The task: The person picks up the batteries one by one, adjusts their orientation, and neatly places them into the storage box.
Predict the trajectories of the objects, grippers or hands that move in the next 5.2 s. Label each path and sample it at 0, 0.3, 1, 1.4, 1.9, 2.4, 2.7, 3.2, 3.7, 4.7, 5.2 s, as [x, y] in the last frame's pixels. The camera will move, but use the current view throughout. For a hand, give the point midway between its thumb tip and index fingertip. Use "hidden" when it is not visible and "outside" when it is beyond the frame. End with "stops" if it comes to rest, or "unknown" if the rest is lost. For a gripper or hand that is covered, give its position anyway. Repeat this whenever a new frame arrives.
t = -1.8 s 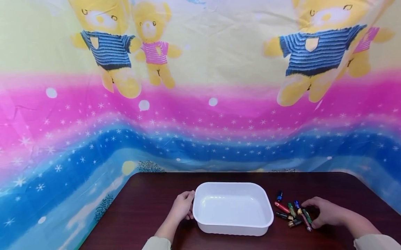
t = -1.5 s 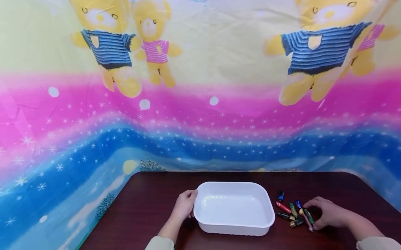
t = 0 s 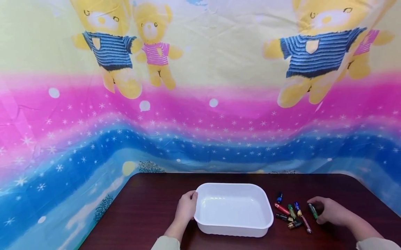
green battery: [313, 211] [316, 208] [308, 201] [304, 197] [295, 193] [287, 189] [281, 186] [271, 182] [263, 181] [248, 177] [240, 175]

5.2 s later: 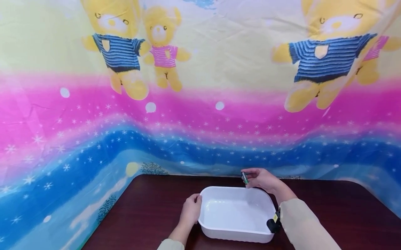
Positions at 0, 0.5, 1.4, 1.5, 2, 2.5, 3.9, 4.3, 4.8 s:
green battery: [245, 178] [240, 179] [232, 186] [231, 186] [226, 191] [221, 194] [214, 205] [212, 207] [212, 208]
right hand: [245, 179] [241, 179] [233, 187] [233, 187] [228, 192] [224, 197] [215, 207] [213, 209] [213, 211]

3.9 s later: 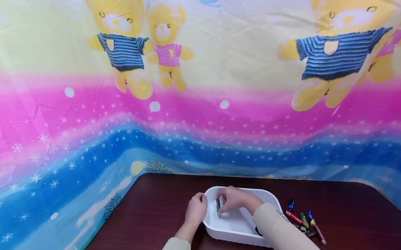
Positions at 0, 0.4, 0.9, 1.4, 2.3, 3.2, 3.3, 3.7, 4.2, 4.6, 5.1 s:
right hand: [220, 207] [217, 209] [217, 211] [215, 213] [214, 210] [221, 199] [223, 198] [231, 193] [246, 190] [254, 188] [269, 188]

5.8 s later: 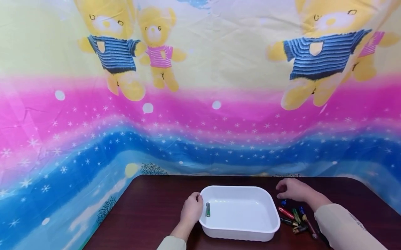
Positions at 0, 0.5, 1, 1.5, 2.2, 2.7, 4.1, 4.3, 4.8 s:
blue and black battery: [284, 202] [284, 202] [286, 199] [286, 198] [285, 198] [286, 191] [278, 182] [276, 181] [274, 178]
right hand: [280, 195] [283, 200] [286, 202] [286, 203] [287, 203] [288, 194] [280, 185] [279, 184] [277, 183]

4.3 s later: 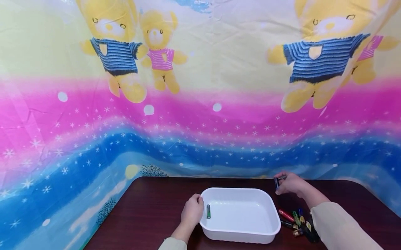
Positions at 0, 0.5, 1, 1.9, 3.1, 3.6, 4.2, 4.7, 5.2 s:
blue and black battery: [276, 183] [274, 180] [271, 179] [263, 177] [251, 178] [247, 178] [242, 178] [237, 180] [235, 184]
right hand: [279, 186] [277, 185] [273, 183] [264, 181] [252, 180] [248, 180] [243, 180] [238, 181] [236, 185]

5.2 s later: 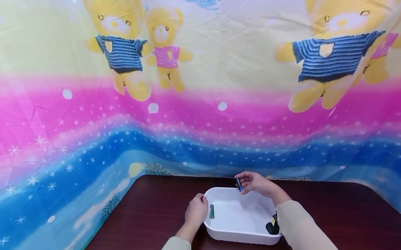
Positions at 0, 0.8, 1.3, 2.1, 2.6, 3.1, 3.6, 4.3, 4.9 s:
blue and black battery: [239, 185] [234, 191] [232, 194] [227, 199] [223, 203] [220, 207] [218, 209] stops
right hand: [240, 185] [236, 193] [233, 195] [229, 201] [225, 207] [221, 211] [219, 213] stops

